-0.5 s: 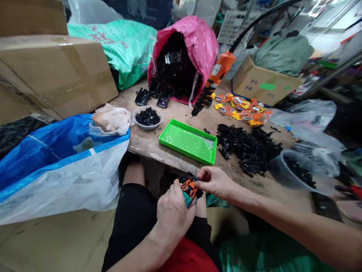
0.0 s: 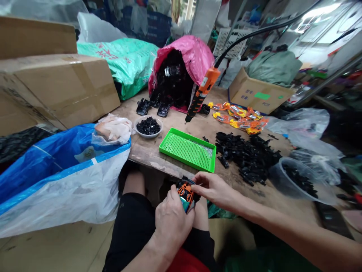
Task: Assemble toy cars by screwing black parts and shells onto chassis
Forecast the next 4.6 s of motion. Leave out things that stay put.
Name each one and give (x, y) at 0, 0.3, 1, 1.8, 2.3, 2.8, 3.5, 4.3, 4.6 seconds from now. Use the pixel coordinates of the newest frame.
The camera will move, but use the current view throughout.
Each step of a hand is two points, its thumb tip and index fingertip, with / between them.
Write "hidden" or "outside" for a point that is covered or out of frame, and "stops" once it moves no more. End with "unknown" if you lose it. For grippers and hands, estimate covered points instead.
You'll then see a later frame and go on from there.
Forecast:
black and orange toy car: (186, 194) (182, 188) (184, 186) (186, 186) stops
orange electric screwdriver: (204, 91) (204, 91) (185, 102) (172, 111) (172, 113) (179, 108) (199, 141) (187, 140) (187, 124)
left hand: (187, 202)/(174, 186) (182, 196)/(169, 181) (182, 195)/(171, 179) (184, 197)/(172, 180) (184, 197)/(171, 180) (185, 195)/(172, 179) (189, 194)/(172, 180) (187, 191)/(173, 180) (186, 195)/(171, 179)
right hand: (191, 189)/(191, 186) (206, 145)/(205, 141) (177, 112)/(178, 107) (166, 114)/(173, 117) (167, 116)/(172, 119) (175, 110)/(181, 114) (188, 145)/(194, 148) (179, 144)/(187, 146) (182, 127)/(190, 130)

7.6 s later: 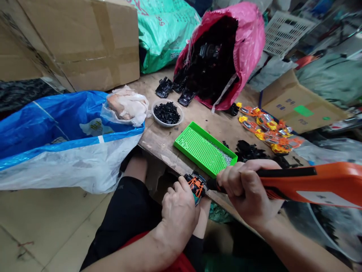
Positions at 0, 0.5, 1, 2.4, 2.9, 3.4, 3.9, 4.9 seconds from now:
black and orange toy car: (195, 187) (195, 188) (193, 187) (207, 224) (208, 227) (210, 230) (200, 235) (198, 233)
orange electric screwdriver: (288, 184) (275, 178) (270, 161) (337, 100) stops
small black plastic clip: hidden hidden hidden hidden hidden (343, 212) (250, 195) (246, 194)
left hand: (196, 198)/(180, 178) (198, 197)/(180, 178) (193, 198)/(179, 177) (203, 205)/(214, 225) unknown
right hand: (243, 168)/(245, 179) (233, 167)/(236, 176) (226, 153)/(233, 156) (330, 212)/(320, 204) (314, 211)/(306, 205) (341, 208)/(340, 209) (253, 198)/(251, 199) (253, 198)/(245, 193)

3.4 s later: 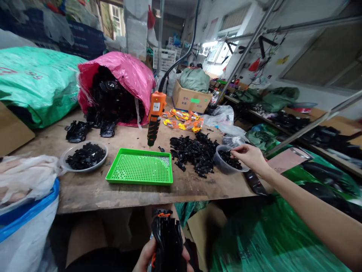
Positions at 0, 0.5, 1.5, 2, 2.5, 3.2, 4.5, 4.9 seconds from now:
black and orange toy car: (167, 243) (161, 258) (159, 259) (155, 261) (155, 263) (156, 267) (169, 249) (169, 250)
small black plastic clip: (231, 153) (190, 180) (187, 183) (156, 221) (154, 222) (154, 224) hidden hidden
left hand: (153, 232)/(181, 236) (154, 231)/(183, 247) (151, 230)/(176, 238) (147, 231)/(170, 235) (147, 232)/(170, 238) (147, 235)/(176, 247) (156, 238)/(184, 247) (161, 238)/(178, 234)
right hand: (229, 151)/(230, 152) (191, 182)/(193, 183) (191, 182)/(187, 182) (165, 227)/(157, 226) (161, 228)/(155, 229) (158, 226)/(158, 233) (169, 236)/(160, 219) (203, 175)/(201, 175)

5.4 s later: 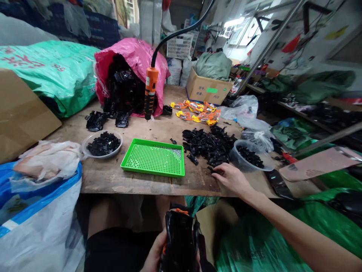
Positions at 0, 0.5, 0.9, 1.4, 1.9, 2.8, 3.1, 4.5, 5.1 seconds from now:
black and orange toy car: (180, 243) (180, 245) (179, 246) (177, 255) (180, 259) (179, 262) (182, 269) (174, 259) (161, 242)
black plastic cover piece: (212, 171) (210, 174) (210, 176) (203, 183) (183, 211) (177, 218) (180, 223) (170, 219) (152, 210)
right hand: (213, 173)/(213, 174) (214, 173)/(211, 173) (214, 176)/(207, 174) (204, 186)/(204, 178) (189, 215)/(187, 209) (186, 218)/(181, 216) (188, 222)/(183, 219) (183, 220)/(173, 214) (168, 212)/(156, 207)

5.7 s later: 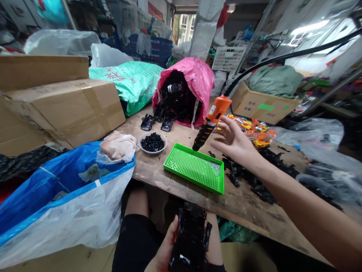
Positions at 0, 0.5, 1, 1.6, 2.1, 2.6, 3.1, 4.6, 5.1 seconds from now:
black and orange toy car: (190, 239) (193, 234) (196, 227) (197, 224) (197, 224) (197, 223) (196, 222) (198, 230) (199, 230)
orange electric screwdriver: (212, 121) (222, 126) (229, 137) (228, 141) (227, 142) (228, 143) (233, 141) (242, 188) (236, 186)
left hand: (180, 214)/(207, 224) (184, 209)/(205, 216) (187, 204)/(209, 216) (188, 200)/(209, 214) (188, 203)/(205, 220) (188, 201)/(204, 214) (189, 199)/(209, 215) (189, 203)/(209, 217) (189, 203)/(212, 216)
right hand: (209, 141)/(214, 119) (209, 125)/(209, 124) (213, 137)/(215, 137) (213, 139)/(217, 141) (212, 139)/(217, 142) (213, 139)/(218, 142) (216, 139)/(220, 141) (215, 184)/(218, 190) (212, 183)/(215, 188)

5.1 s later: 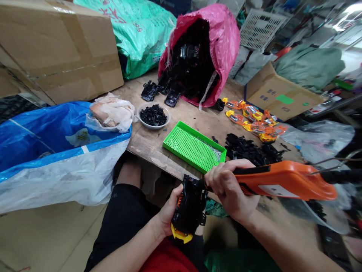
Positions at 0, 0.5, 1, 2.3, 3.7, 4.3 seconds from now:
black and orange toy car: (189, 209) (189, 208) (190, 208) (189, 209) (188, 202) (188, 201)
orange electric screwdriver: (263, 180) (260, 177) (257, 175) (242, 163) (221, 112) (221, 112)
left hand: (183, 183)/(204, 198) (184, 183)/(202, 199) (185, 183)/(201, 192) (184, 184)/(200, 191) (186, 188)/(195, 188) (180, 184)/(194, 189)
right hand: (222, 170)/(225, 176) (218, 168)/(223, 173) (218, 166)/(223, 173) (209, 157)/(217, 161) (208, 105)/(211, 110) (208, 106)/(210, 110)

